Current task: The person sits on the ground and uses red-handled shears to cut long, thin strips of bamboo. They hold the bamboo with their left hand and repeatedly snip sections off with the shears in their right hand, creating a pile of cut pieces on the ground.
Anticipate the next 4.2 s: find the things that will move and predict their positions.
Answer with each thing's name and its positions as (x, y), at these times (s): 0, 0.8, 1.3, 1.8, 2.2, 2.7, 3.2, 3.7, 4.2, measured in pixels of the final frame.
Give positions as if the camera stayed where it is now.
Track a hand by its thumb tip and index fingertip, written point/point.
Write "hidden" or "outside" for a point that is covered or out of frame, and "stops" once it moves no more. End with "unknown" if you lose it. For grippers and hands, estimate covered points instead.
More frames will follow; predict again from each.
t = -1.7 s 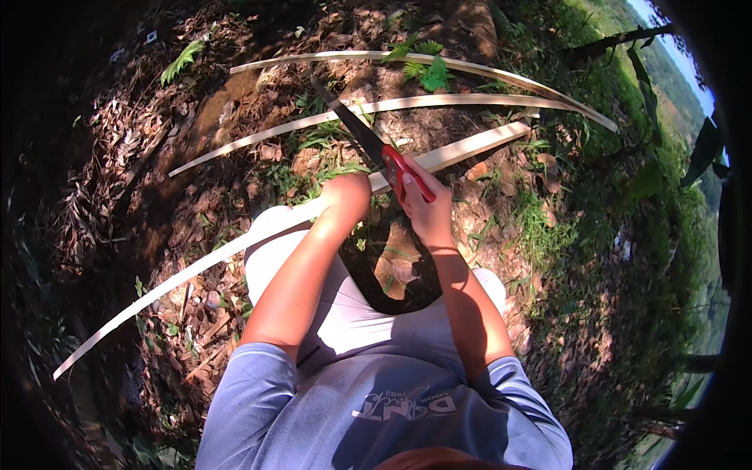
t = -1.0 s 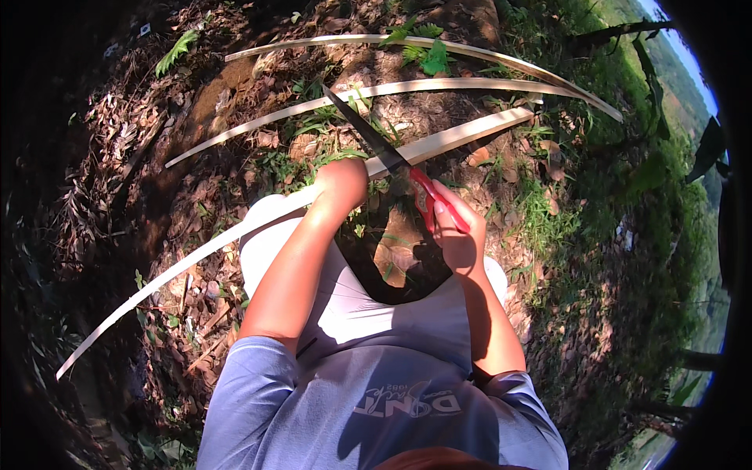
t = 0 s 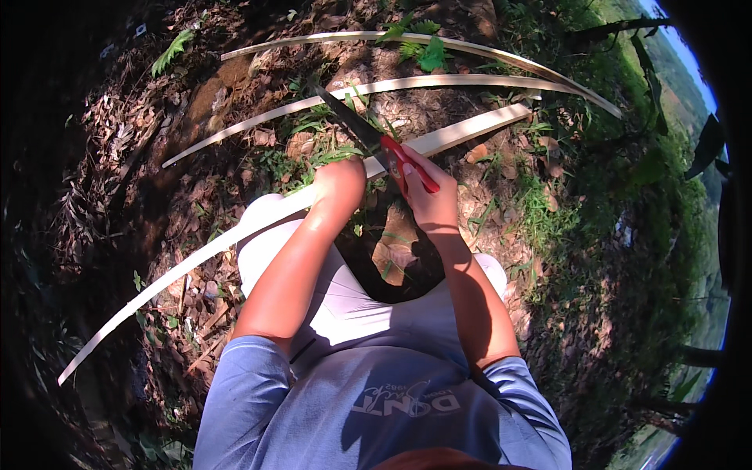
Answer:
red-handled hand saw: (376, 139) (398, 157) (426, 207) (400, 164) (412, 196) (407, 178) (425, 208) (386, 148) (434, 216)
right hand: (409, 170)/(409, 154) (439, 195)/(438, 178) (482, 277)/(486, 256) (443, 206)/(441, 188) (455, 243)/(456, 222) (450, 227)/(450, 206) (473, 265)/(477, 245) (423, 186)/(423, 170) (482, 282)/(487, 261)

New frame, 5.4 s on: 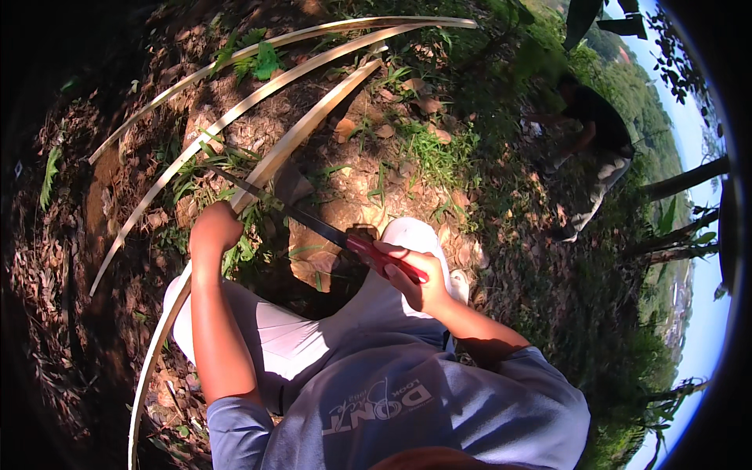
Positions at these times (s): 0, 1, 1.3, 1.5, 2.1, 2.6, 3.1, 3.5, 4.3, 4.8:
red-handled hand saw: (315, 223) (243, 177) (221, 167) (203, 164) (246, 40) (281, 40) (283, 43) (292, 31) (539, 325) outside
long bamboo strip: (192, 268) (188, 265) (189, 267) (188, 269) (210, 267) (210, 272) (195, 271) (188, 274) (175, 251) (173, 212)
crumpled green plastic wrapper: (264, 61) (264, 61) (264, 61) (264, 61) (264, 61) (259, 63) (261, 56) (260, 67) (504, 323) (449, 454)
left hand: (229, 224)/(228, 219) (228, 223)/(225, 217) (230, 222)/(227, 217) (231, 225)/(229, 219) (244, 222)/(242, 218) (242, 225)/(240, 222) (231, 225)/(230, 224) (231, 227)/(225, 221) (215, 215)/(205, 208) (209, 200)/(201, 187)
right hand: (387, 264)/(377, 244) (282, 203)/(274, 180) (254, 188)/(247, 167) (238, 179)/(232, 158) (253, 67)/(247, 61) (268, 74)/(264, 60) (263, 77)/(264, 79) (288, 71)/(285, 67) (516, 339)/(517, 331) (453, 463)/(453, 462)

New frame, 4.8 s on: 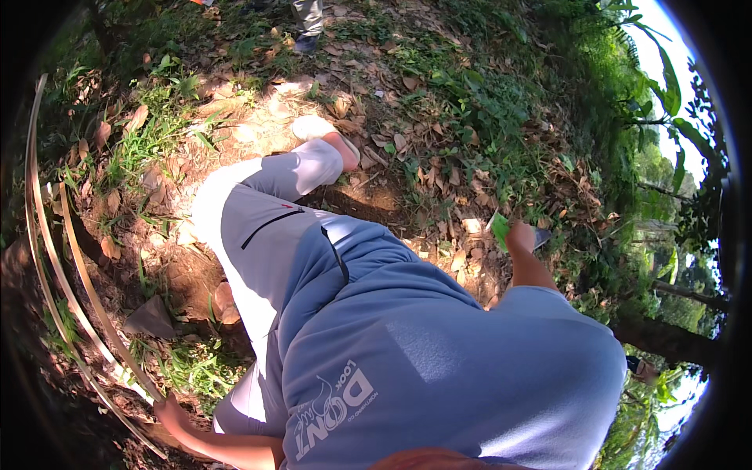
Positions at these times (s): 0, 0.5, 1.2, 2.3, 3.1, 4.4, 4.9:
red-handled hand saw: (537, 237) (486, 251) (118, 245) (139, 387) (157, 349) (151, 380) (169, 352)
long bamboo strip: (181, 425) (205, 435) (207, 420) (206, 409) (211, 414) stops
crumpled green plastic wrapper: (501, 229) (470, 255) hidden hidden hidden hidden hidden
left hand: (169, 395)/(161, 395) (176, 397)/(172, 400) (180, 386)/(171, 389) (178, 379)/(170, 382) (180, 386)/(175, 380) stops
right hand: (513, 229)/(513, 227) (473, 213)/(475, 211) (166, 255)/(115, 152) (143, 362)/(133, 355) (180, 314)/(164, 298) (160, 356)/(153, 349) (191, 330)/(179, 315)

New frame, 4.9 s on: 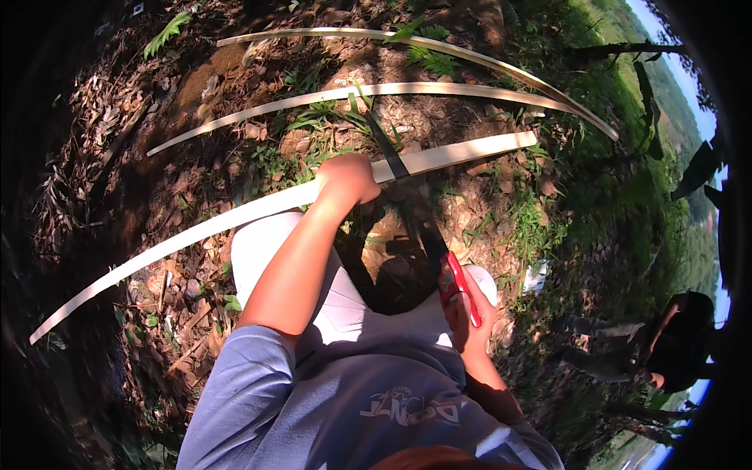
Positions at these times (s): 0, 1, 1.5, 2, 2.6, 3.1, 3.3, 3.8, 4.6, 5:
red-handled hand saw: (427, 229) (428, 238) (429, 226) (391, 149) (394, 146) (399, 153) (420, 216) (431, 226) (436, 242) (429, 235)
long bamboo strip: (302, 194) (299, 193) (295, 193) (289, 191) (288, 185) (291, 182) (292, 185) (300, 202) (285, 206) (289, 204)
left hand: (358, 192)/(357, 184) (354, 192)/(353, 186) (359, 194)/(357, 193) (355, 192)/(351, 189) (363, 184)/(343, 173) (361, 176)/(341, 170) (363, 181)/(342, 174) (359, 193)/(356, 191) (352, 196)/(346, 193) (359, 193)/(349, 190)
right hand: (460, 291)/(459, 270) (466, 316)/(463, 292) (463, 292)/(461, 268) (421, 197)/(419, 179) (410, 203)/(417, 176) (420, 208)/(422, 185) (448, 274)/(449, 251) (471, 307)/(459, 298) (477, 325)/(477, 300) (463, 302)/(464, 275)

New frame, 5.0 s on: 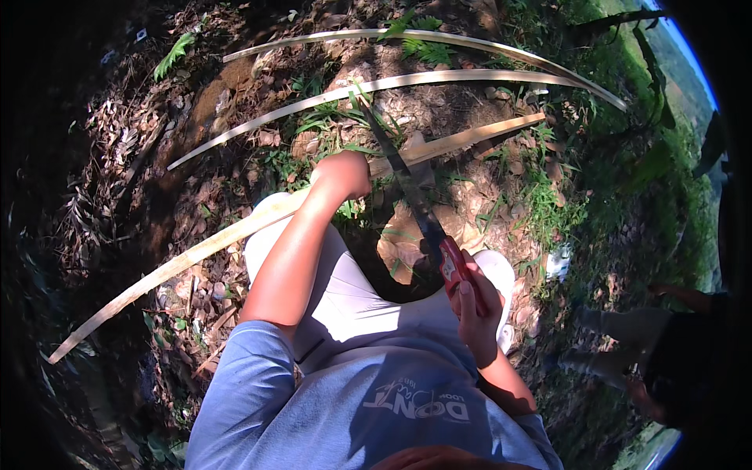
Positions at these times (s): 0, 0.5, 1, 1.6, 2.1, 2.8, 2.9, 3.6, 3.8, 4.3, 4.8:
red-handled hand saw: (425, 217) (390, 146) (436, 233) (384, 133) (426, 238) (386, 136) (388, 144) (412, 188) (391, 144) (428, 226) (417, 203)
right hand: (465, 281)/(465, 255) (426, 190)/(423, 170) (486, 310)/(483, 283) (417, 169)/(414, 152) (465, 310)/(466, 283) (417, 167)/(411, 151) (420, 185)/(417, 166) (447, 242)/(445, 218) (421, 182)/(419, 161) (465, 295)/(465, 268) (451, 258)/(452, 232)

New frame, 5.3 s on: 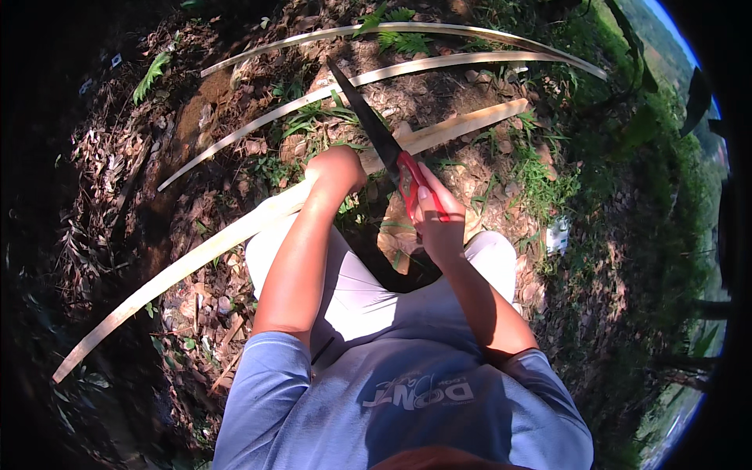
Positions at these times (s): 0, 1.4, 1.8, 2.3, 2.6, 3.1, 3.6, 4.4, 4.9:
red-handled hand saw: (385, 146) (432, 229) (391, 159) (391, 179) (428, 233) (376, 181) (381, 176) (419, 207) (346, 130)
long bamboo strip: (293, 199) (286, 198) (290, 194) (282, 202) (284, 199) (255, 219) (273, 206) stops
left hand: (350, 179)/(342, 173) (364, 181)/(352, 182) (363, 180)/(350, 175) (359, 186)/(346, 187) (365, 185)/(351, 186) (336, 179)/(331, 172) (332, 173)/(320, 163) stops
right hand: (421, 194)/(418, 172) (483, 304)/(481, 274) (429, 204)/(424, 184) (430, 225)/(427, 203) (474, 300)/(474, 273) (412, 239)/(414, 208) (418, 225)/(416, 200) (472, 253)/(464, 227) (392, 170)/(386, 150)

